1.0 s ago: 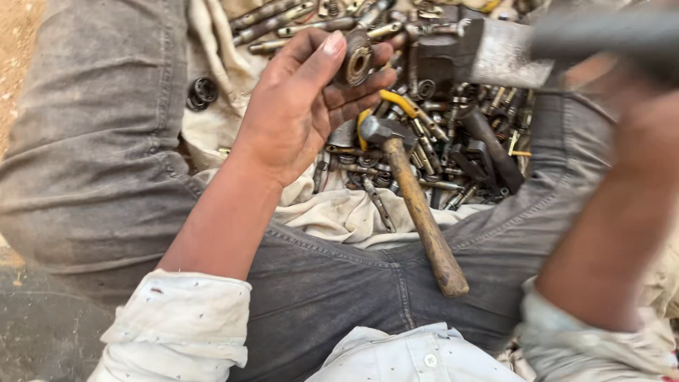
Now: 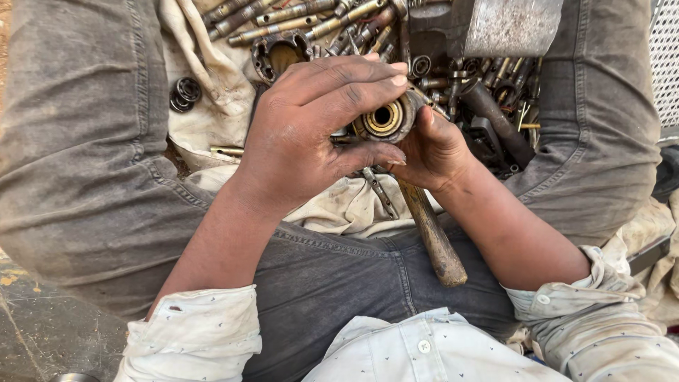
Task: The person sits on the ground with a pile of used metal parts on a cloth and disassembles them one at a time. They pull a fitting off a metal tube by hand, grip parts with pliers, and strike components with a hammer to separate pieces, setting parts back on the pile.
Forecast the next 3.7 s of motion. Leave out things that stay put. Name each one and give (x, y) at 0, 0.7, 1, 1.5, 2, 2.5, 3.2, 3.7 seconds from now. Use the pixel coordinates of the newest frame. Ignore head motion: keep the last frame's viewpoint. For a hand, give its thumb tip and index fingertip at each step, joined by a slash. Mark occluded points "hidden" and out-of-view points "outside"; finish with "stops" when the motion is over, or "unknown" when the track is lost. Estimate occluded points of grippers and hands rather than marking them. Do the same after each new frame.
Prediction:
round metal bearing cap: (383, 116) (286, 90) (288, 102) (275, 100) (295, 117) (293, 119) (325, 136) (286, 120)
dark grey metal tube: (407, 115) (293, 104) (298, 111) (297, 110) (335, 134) (335, 132) (340, 144) (300, 128)
left hand: (398, 164)/(397, 90) (300, 117)/(281, 24) (295, 126)/(290, 70) (301, 115)/(276, 79) (340, 148)/(296, 92) (276, 75)/(313, 50) (324, 101)/(341, 100) (282, 104)/(279, 72)
right hand: (427, 109)/(373, 88) (392, 109)/(406, 66) (363, 140)/(383, 84) (346, 137)/(366, 63) (312, 176)/(317, 126) (307, 170)/(314, 108) (288, 149)/(288, 71) (265, 137)/(257, 78)

